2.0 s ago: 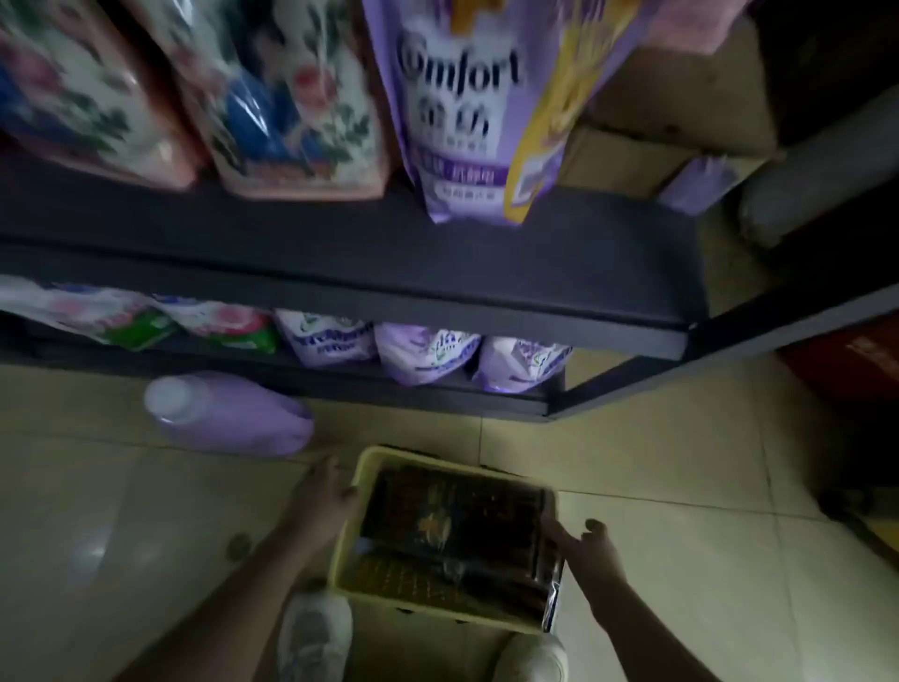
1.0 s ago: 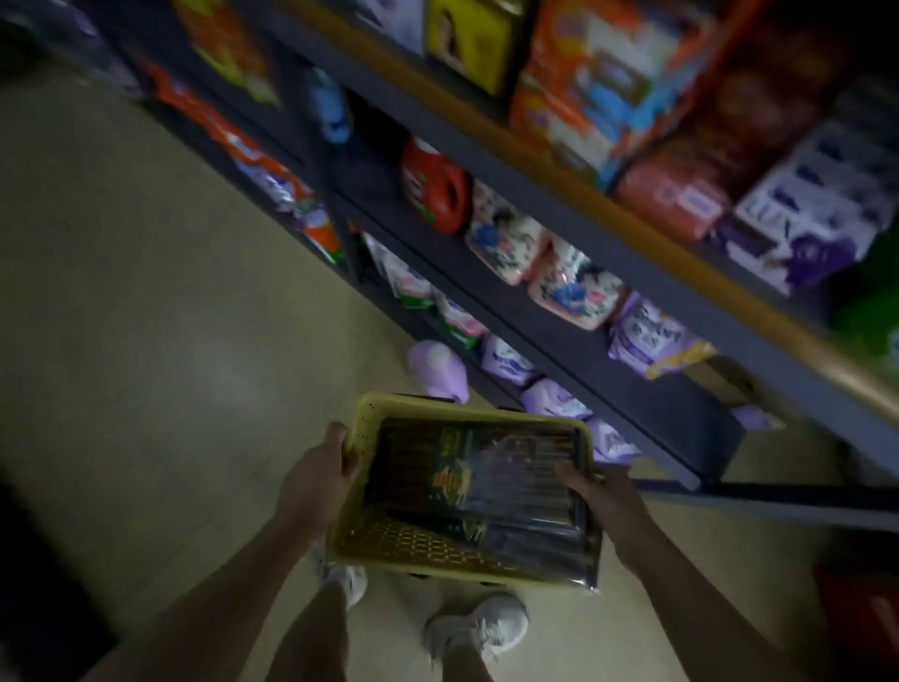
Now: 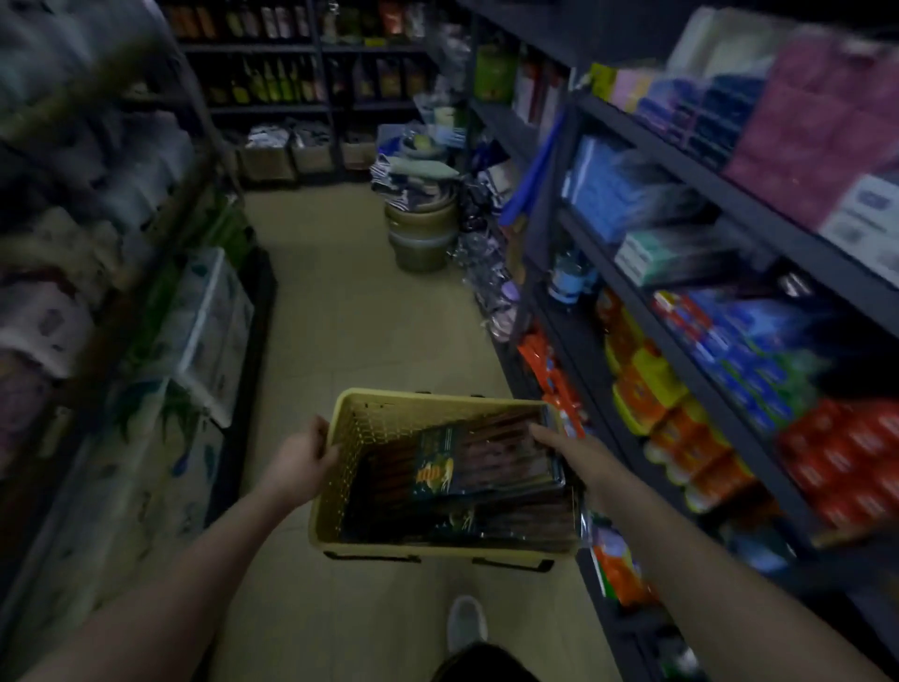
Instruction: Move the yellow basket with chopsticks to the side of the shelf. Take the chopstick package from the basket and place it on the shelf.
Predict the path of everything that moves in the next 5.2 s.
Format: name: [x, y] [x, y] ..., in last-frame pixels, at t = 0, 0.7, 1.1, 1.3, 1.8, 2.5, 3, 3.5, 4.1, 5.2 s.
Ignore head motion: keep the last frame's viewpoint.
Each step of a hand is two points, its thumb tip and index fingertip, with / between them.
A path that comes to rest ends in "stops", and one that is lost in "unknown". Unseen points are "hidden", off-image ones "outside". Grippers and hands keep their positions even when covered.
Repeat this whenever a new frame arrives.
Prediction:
yellow plastic basket: [444, 475] [358, 227] [356, 164] [358, 139] [354, 113] [410, 111] [426, 133] [426, 116] stops
pack of brown chopsticks: [457, 461] [358, 211] [356, 150] [359, 125] [353, 101] [412, 100] [429, 122] [431, 123] [425, 68] [418, 83]
pack of brown chopsticks: [475, 523] [371, 242] [362, 175] [365, 148] [355, 120] [400, 114] [416, 136] [418, 127] stops
left hand: [341, 441]/[336, 436] [298, 211]/[298, 210] [309, 154]/[307, 154] [316, 127]/[314, 127] [321, 98]/[320, 99] [405, 92]/[407, 95] [424, 115]/[427, 118] [414, 102]/[419, 103] [427, 73]/[429, 79] [416, 85]/[429, 84]
right hand: [520, 419]/[536, 432] [400, 198]/[406, 214] [389, 143]/[392, 150] [388, 121]/[390, 131] [377, 95]/[383, 114] [428, 104]/[424, 111] [441, 124]/[442, 138] [427, 127]/[440, 126] [412, 75]/[416, 81] [418, 125]/[439, 129]

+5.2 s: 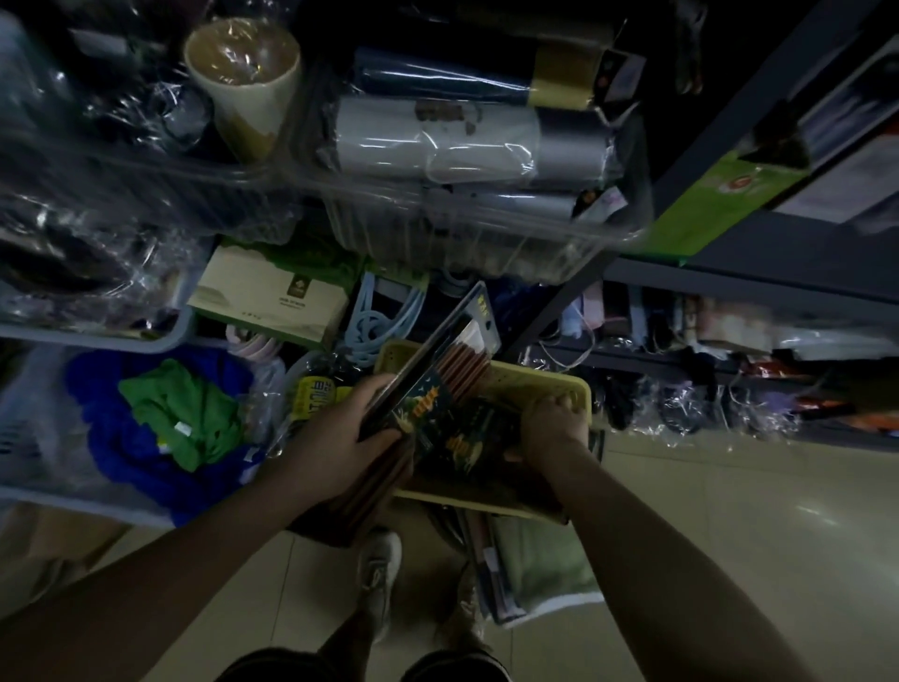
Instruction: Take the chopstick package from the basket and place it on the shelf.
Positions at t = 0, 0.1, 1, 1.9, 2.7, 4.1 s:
pack of brown chopsticks: [410, 415] [423, 414] outside outside outside hidden
pack of brown chopsticks: [478, 443] [484, 444] outside outside outside hidden
left hand: [402, 424]/[401, 363] [412, 425]/[411, 364] outside outside outside [635, 500]/[613, 475]
right hand: [504, 459]/[536, 395] [494, 488]/[529, 398] outside outside outside [650, 448]/[624, 433]

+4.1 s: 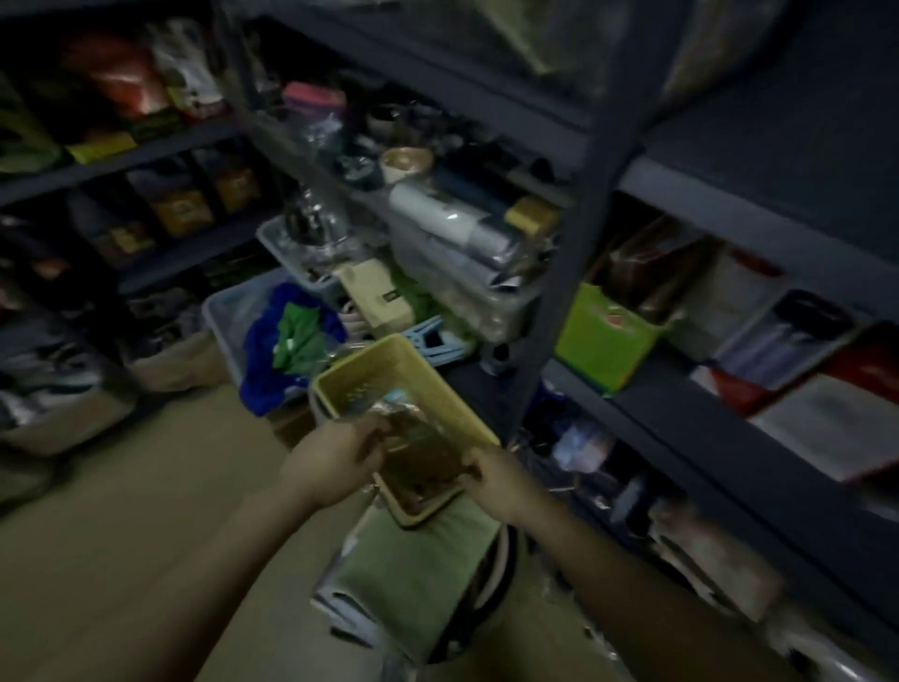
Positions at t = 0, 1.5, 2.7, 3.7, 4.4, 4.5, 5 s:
pack of brown chopsticks: hidden [333, 398] [366, 391] outside hidden hidden hidden
small bunch of yellow spoon packs: hidden [414, 459] [482, 445] outside outside stops
left hand: [386, 443]/[393, 429] [328, 426]/[319, 395] [336, 453]/[331, 403] outside unknown
right hand: [459, 476]/[462, 468] [395, 474]/[427, 473] [478, 456]/[483, 445] outside unknown

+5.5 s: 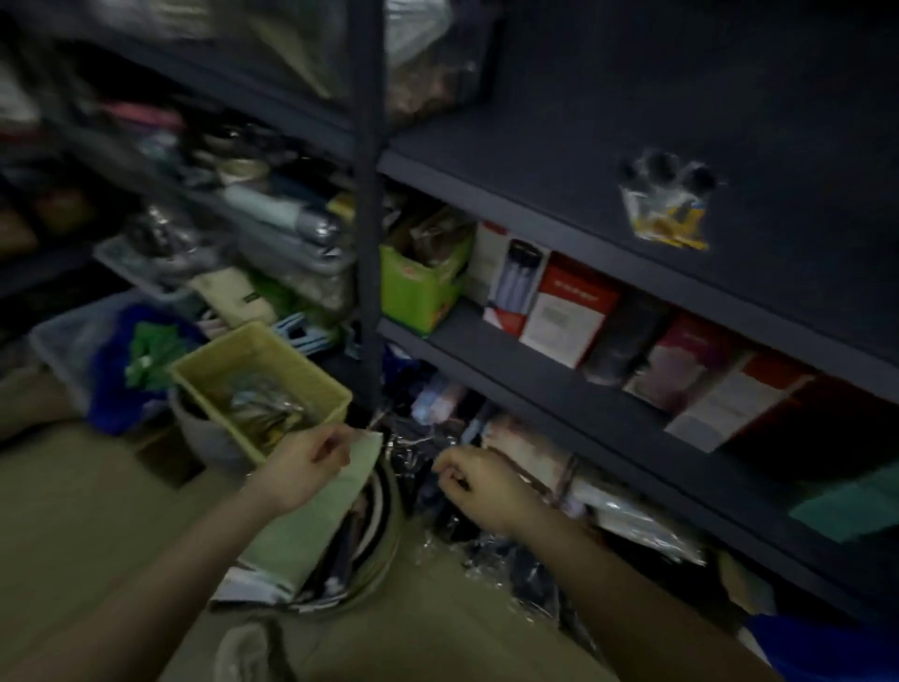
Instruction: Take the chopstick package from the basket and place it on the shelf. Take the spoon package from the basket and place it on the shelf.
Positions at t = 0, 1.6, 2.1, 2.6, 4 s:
bunch of yellow spoon packs: [274, 415] [290, 373] [302, 380] [282, 329] [631, 158]
spoon on yellow card: hidden hidden hidden [210, 315] [544, 120]
right hand: [441, 473]/[434, 467] [302, 398]/[321, 408] [310, 398]/[341, 404] [304, 365]/[328, 373] [655, 189]/[638, 188]

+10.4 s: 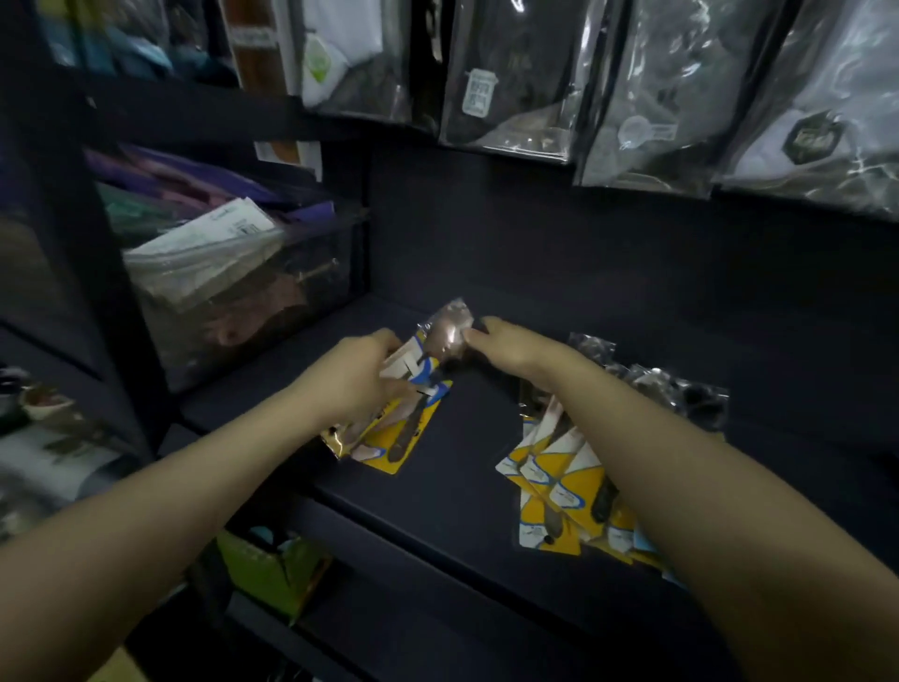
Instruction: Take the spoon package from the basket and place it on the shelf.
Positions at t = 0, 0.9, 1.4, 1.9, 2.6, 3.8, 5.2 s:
spoon on yellow card: [400, 377] [361, 308] [340, 309] [335, 319] stops
spoon on yellow card: [407, 422] [404, 375] [369, 335] [377, 330] [376, 337] [369, 337] [371, 320]
spoon on yellow card: hidden hidden hidden hidden [476, 362] [398, 353] [411, 328]
left hand: [415, 386]/[401, 360] [350, 324]/[355, 327] [363, 373]/[365, 332] [372, 365]/[369, 344] [494, 388]/[489, 348] [348, 367]/[362, 345] [422, 358]/[408, 355]
right hand: [457, 332]/[468, 328] [438, 318]/[425, 320] [426, 310]/[425, 300] [480, 346]/[463, 330] [507, 294]/[514, 291] [437, 332]/[434, 341] [523, 334]/[561, 352]

